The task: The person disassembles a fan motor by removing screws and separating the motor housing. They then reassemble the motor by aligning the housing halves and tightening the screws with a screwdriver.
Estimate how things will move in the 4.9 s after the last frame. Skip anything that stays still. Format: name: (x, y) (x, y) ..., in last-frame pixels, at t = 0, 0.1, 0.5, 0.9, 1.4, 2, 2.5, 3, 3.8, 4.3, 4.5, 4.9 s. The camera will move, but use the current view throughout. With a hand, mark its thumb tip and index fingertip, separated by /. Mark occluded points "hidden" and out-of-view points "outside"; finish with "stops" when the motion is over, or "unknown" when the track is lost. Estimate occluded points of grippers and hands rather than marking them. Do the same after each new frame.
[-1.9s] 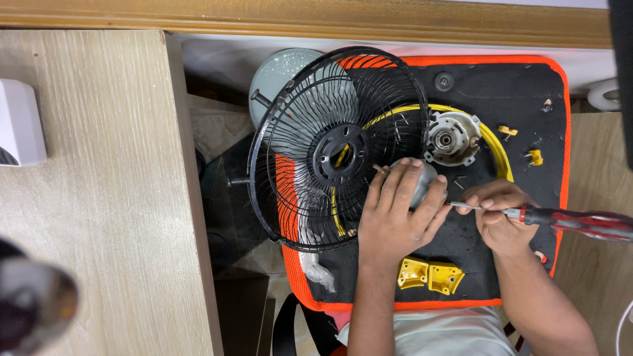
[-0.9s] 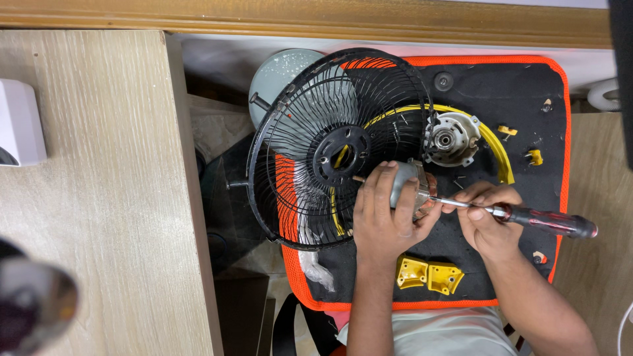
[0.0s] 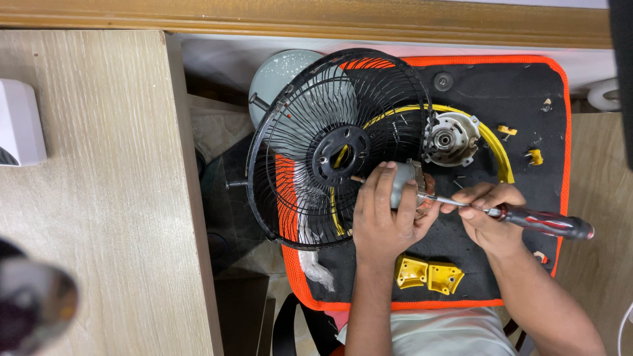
red and black screwdriver: (512, 214) (506, 212) (508, 209) (505, 208) (522, 217) (511, 204) (505, 207) (512, 216) (529, 223) (533, 226) (530, 226) (528, 223)
grey fan motor with shaft: (408, 187) (407, 187) (409, 187) (409, 187) (412, 187) (408, 187) (406, 186) (409, 190) (422, 193) (422, 190) (415, 190) (416, 192)
left hand: (440, 196)/(410, 181) (440, 196)/(412, 181) (440, 195)/(413, 181) (441, 196)/(416, 178) (446, 199)/(415, 184) (444, 198)/(411, 175) (438, 200)/(409, 181) (435, 202)/(412, 191) (437, 218)/(426, 201) (441, 209)/(429, 191) (435, 208)/(422, 190) (437, 210)/(422, 192)
right hand: (467, 213)/(481, 207) (466, 214)/(477, 206) (472, 208)/(484, 194) (472, 208)/(486, 201) (528, 211)/(494, 211) (510, 214)/(500, 195) (497, 217)/(495, 194) (525, 221)/(498, 209) (540, 227)/(514, 215) (543, 227)/(518, 218) (538, 225)/(512, 216) (537, 223)/(513, 213)

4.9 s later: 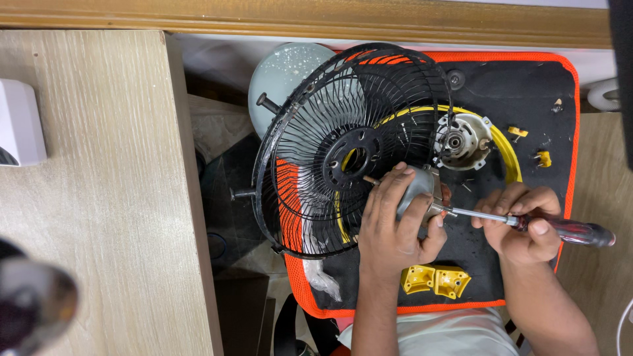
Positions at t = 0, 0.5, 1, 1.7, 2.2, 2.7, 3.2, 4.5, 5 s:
red and black screwdriver: (531, 224) (533, 229) (529, 227) (527, 228) (521, 211) (530, 201) (555, 198) (489, 189) (475, 205)
left hand: (441, 211)/(426, 194) (438, 217)/(423, 199) (438, 216)/(425, 199) (437, 213)/(424, 197) (443, 208)/(417, 186) (444, 209)/(418, 194) (444, 211)/(412, 200) (443, 208)/(422, 188) (447, 206)/(425, 182)
right hand: (541, 225)/(517, 215) (545, 231)/(520, 222) (543, 229)/(518, 220) (539, 229)/(516, 219) (524, 224)/(527, 206) (520, 214)/(530, 195) (551, 202)/(544, 195) (473, 200)/(502, 172) (446, 213)/(454, 196)

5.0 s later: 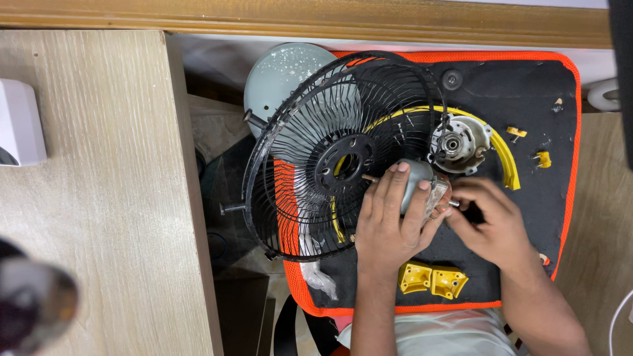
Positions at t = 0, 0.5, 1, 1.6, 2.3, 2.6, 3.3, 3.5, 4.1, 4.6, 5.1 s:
red and black screwdriver: (476, 200) (461, 217) stops
grey fan motor with shaft: (420, 189) (419, 186) (423, 184) (424, 182) (424, 183) (423, 184) (425, 183) (430, 184) (416, 163) stops
left hand: (446, 205)/(423, 181) (437, 195)/(429, 184) (434, 205)/(437, 179) (452, 215)/(416, 210) (450, 210)/(421, 211) (445, 211)/(420, 208) (430, 206)/(422, 208) (447, 217)/(442, 211) (394, 198)/(407, 180) (401, 195)/(403, 183) (395, 194)/(397, 184)
right hand: (445, 212)/(453, 194) (473, 193)/(481, 175) (461, 197)/(467, 186) (472, 192)/(484, 187) (461, 231)/(476, 225) (452, 226)/(470, 223) (447, 206)/(446, 194) (453, 209)/(448, 189) (448, 211)/(442, 184) (412, 230)/(409, 220) (409, 230)/(410, 227)

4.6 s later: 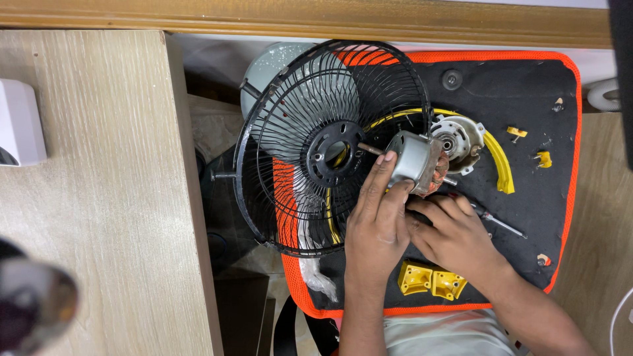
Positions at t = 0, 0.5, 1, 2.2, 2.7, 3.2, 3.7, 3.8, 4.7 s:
red and black screwdriver: (473, 208) (473, 208) (473, 208) (469, 203) (455, 241) (484, 241) (482, 230) (482, 227) (478, 204)
black wire fan grille: (335, 152) (335, 152) (335, 152) (335, 152) (335, 152) (335, 152) (335, 152) (335, 152) (344, 165)
left hand: (401, 195)/(403, 183) (396, 194)/(398, 184) (397, 201)/(402, 186) (422, 201)/(402, 173) (427, 199)/(417, 174) (473, 240)/(471, 226) (456, 222)/(454, 205) (462, 228)/(457, 214) (412, 207)/(392, 212)
right hand: (412, 230)/(409, 221) (410, 231)/(411, 228) (470, 196)/(461, 196) (460, 214)/(466, 185) (506, 178)/(505, 173) (498, 192)/(493, 183) (479, 199)/(476, 187) (468, 205)/(466, 190) (442, 216)/(440, 196)

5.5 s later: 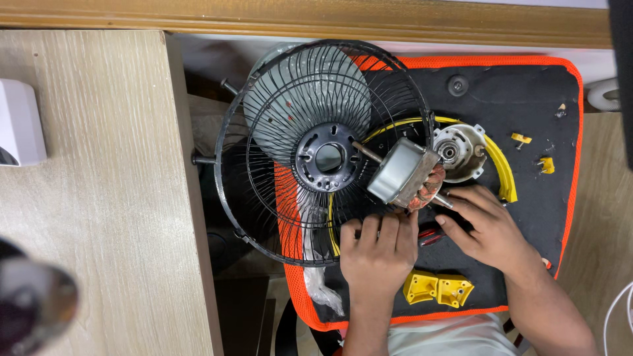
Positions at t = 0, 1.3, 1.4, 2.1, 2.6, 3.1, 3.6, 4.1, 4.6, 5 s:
grey fan motor with shaft: (407, 175) (407, 127) (411, 136) (408, 157) (419, 165) (415, 178) stops
black wire fan grille: (327, 156) (330, 159) (332, 162) (331, 159) (345, 162) (348, 182) (348, 171) (357, 162) stops
small metal screw: hidden hidden hidden hidden hidden hidden (466, 193) (481, 203) (472, 208) (452, 209)
left hand: (410, 211)/(399, 221) (411, 245)/(409, 250) (410, 248)/(406, 255) (410, 249)/(405, 253) (419, 234)/(416, 229) (434, 213)/(391, 189) (425, 198)/(399, 178) (446, 216)/(440, 208) (453, 225)/(446, 211) (446, 223)/(438, 214)
right hand: (441, 221)/(443, 201) (409, 232)/(400, 202) (399, 222)/(395, 192) (393, 213)/(396, 188) (439, 213)/(433, 204) (461, 197)/(460, 190) (477, 198)/(476, 189) (484, 210)/(492, 195) (468, 217)/(471, 197) (448, 216)/(452, 200)

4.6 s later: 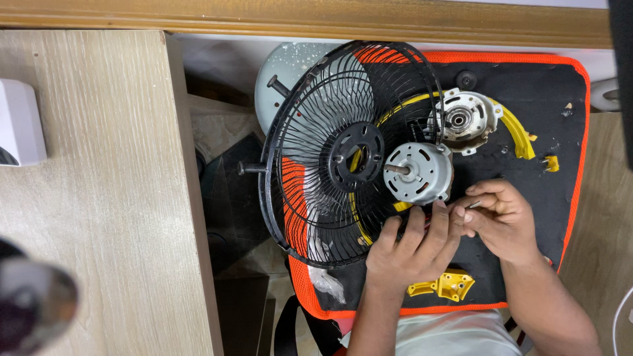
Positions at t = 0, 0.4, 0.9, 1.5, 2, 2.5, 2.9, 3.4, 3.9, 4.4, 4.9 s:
small metal screw: (473, 206) (453, 206) (447, 207) (447, 198) (440, 203) stops
left hand: (454, 222)/(448, 208) (447, 220)/(440, 211) (441, 220)/(436, 212) (424, 211)/(428, 197) (424, 213)/(425, 196) (428, 212)/(426, 197) (431, 212)/(425, 199) (427, 213)/(423, 201) stops
right hand: (469, 214)/(472, 194) (449, 213)/(452, 198) (447, 208)/(451, 198) (449, 201)/(450, 189) (442, 204)/(447, 197) (444, 211)/(447, 205) (443, 205)/(447, 198) (444, 205)/(445, 200) (442, 214)/(442, 209) (443, 210)/(444, 202) (445, 208)/(445, 202)

